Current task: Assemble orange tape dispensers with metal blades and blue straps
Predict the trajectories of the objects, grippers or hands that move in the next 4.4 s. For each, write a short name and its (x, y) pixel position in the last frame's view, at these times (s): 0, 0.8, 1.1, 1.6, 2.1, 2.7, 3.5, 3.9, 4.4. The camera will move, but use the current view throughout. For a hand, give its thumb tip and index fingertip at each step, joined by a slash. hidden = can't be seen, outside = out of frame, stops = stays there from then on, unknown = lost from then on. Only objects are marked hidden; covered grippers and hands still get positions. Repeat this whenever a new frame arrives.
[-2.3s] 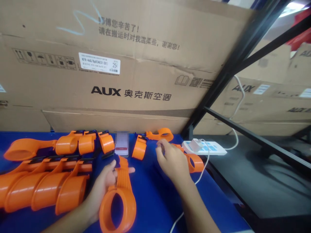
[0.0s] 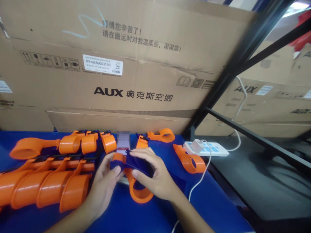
orange tape dispenser: (134, 180) (134, 179) (126, 174) (119, 170) (117, 168) (127, 173) (145, 157) (170, 147) (164, 153)
blue plastic strap: (138, 164) (137, 166) (138, 169) (132, 177) (130, 176) (136, 166) (138, 151) hidden hidden
left hand: (120, 165)/(117, 153) (120, 168)/(114, 152) (116, 174)/(111, 153) (118, 176)/(109, 161) (117, 173)/(109, 161) (108, 175)/(110, 154) (121, 165)/(116, 150) (122, 169)/(121, 159) (123, 172)/(123, 165)
right hand: (133, 170)/(130, 154) (133, 173)/(130, 155) (131, 183)/(130, 153) (128, 187)/(129, 163) (128, 186)/(129, 162) (134, 179)/(134, 156) (157, 150)/(150, 145) (173, 141)/(176, 144) (174, 142)/(176, 142)

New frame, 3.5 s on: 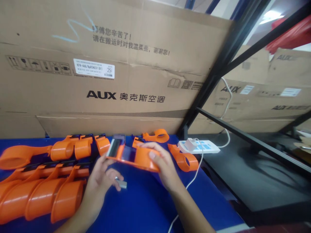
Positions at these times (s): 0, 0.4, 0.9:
orange tape dispenser: (138, 158) (163, 147) (158, 153)
left hand: (115, 168)/(110, 153) (116, 172)/(115, 162) (117, 175)/(117, 167)
right hand: (150, 151)/(143, 146) (166, 140)/(169, 144) (167, 142)/(170, 142)

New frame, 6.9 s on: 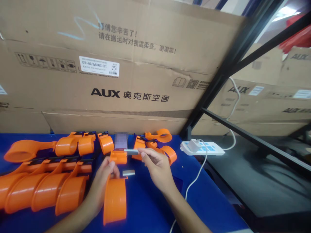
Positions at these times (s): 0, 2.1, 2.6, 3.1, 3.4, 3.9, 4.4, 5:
orange tape dispenser: (115, 191) hidden hidden (115, 195) (119, 196) (122, 197) (115, 195) (115, 195)
blue plastic strap: (177, 184) (177, 184) (177, 184) (177, 184) (177, 184) (177, 184) (177, 184) (167, 182)
metal blade: (132, 151) hidden hidden (119, 153) (120, 154) (121, 154) (121, 152) (120, 152)
black roller: hidden hidden hidden (140, 147) (124, 158) (123, 159) (120, 156) (120, 156)
right hand: (142, 152)/(137, 148) (111, 154)/(103, 168) unknown

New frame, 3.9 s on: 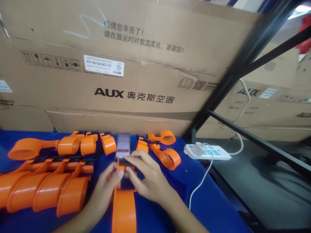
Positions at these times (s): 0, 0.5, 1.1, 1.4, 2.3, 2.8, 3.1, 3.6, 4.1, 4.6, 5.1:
orange tape dispenser: (168, 157) (168, 157) (168, 157) (168, 157) (168, 157) (168, 157) (180, 160) (184, 163) (181, 163) stops
orange tape dispenser: (124, 202) (117, 199) (116, 199) (118, 199) (114, 203) (114, 204) (115, 203) (115, 205) (116, 208) (116, 207) (116, 204)
orange tape dispenser: (142, 146) (142, 146) (142, 146) (142, 146) (143, 152) (148, 154) (157, 153) (158, 151) (166, 159) stops
blue plastic strap: (178, 187) (178, 187) (172, 188) (170, 186) hidden hidden hidden hidden hidden hidden hidden
metal blade: (124, 157) (123, 155) (123, 154) (123, 155) (118, 159) (118, 159) (119, 160) stops
black roller: (126, 162) (123, 158) (122, 158) (123, 159) (118, 164) (118, 163) (119, 164) stops
small blue plastic side cover: hidden hidden hidden hidden hidden (143, 138) (143, 138) (143, 138) (141, 143) (140, 147) (140, 150)
left hand: (123, 168)/(123, 172) (117, 166)/(117, 170) (116, 165)/(115, 176) (120, 164)/(123, 171) (120, 163)/(121, 169) (119, 163)/(120, 168) (120, 164)/(120, 171) (120, 165)/(121, 171) (121, 166)/(121, 169) stops
right hand: (131, 169)/(125, 158) (158, 162)/(167, 170) (156, 167)/(161, 170) (155, 166)/(164, 170) (138, 158)/(141, 148) (146, 164)/(144, 154) (155, 161)/(153, 154) (151, 152)/(152, 148) (134, 144)/(136, 139) (140, 151)/(136, 145) (146, 153)/(142, 149)

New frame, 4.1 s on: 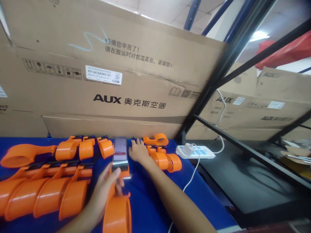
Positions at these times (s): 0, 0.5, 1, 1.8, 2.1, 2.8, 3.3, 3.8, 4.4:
metal blade: (120, 162) (120, 162) (120, 161) (119, 161) (118, 160) (122, 164) (122, 168) (124, 170) (118, 164)
black roller: (120, 167) (120, 167) (120, 166) (119, 166) (118, 165) (122, 170) (121, 173) (123, 176) (118, 169)
small blue plastic side cover: (138, 145) (137, 149) (136, 152) (139, 157) (134, 160) (137, 168) (136, 170) (139, 170) (137, 167)
left hand: (121, 167)/(120, 170) (121, 167)/(120, 169) (120, 166)/(119, 170) (121, 166)/(121, 170) (120, 165)/(120, 171) (127, 174)/(123, 159) (126, 176)/(124, 160) (128, 181)/(128, 165) (124, 172)/(123, 161)
right hand: (131, 147)/(133, 142) (136, 153)/(132, 148) (142, 155)/(138, 151) (136, 157)/(134, 156) (135, 160)/(138, 163) (137, 171)/(144, 171) (137, 175)/(139, 175) (139, 177)/(142, 177) (139, 166)/(132, 162)

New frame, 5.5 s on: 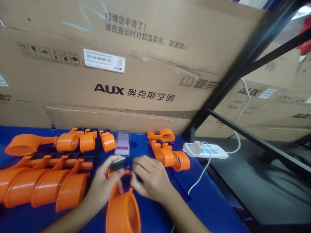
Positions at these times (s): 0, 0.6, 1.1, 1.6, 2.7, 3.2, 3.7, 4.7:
orange tape dispenser: (122, 204) (124, 204) (119, 206) (119, 208) (114, 206) (114, 208) (118, 213) (119, 206)
black roller: (118, 165) (118, 166) (119, 167) (119, 170) (117, 166) (116, 169) (121, 178) hidden
small blue plastic side cover: (129, 166) (129, 167) (130, 168) (130, 170) (127, 166) (126, 170) (129, 184) (127, 175)
left hand: (124, 167)/(124, 158) (123, 166)/(124, 158) (124, 168)/(126, 161) (125, 172)/(126, 163) (122, 168)/(123, 160) (124, 172)/(125, 160) (134, 198)/(124, 152) (132, 176)/(133, 162)
right hand: (136, 169)/(132, 170) (133, 171)/(133, 171) (133, 174)/(132, 175) (134, 177)/(133, 181) (132, 175)/(131, 173) (128, 180)/(132, 172) (132, 182)/(129, 163) (130, 167)/(133, 155)

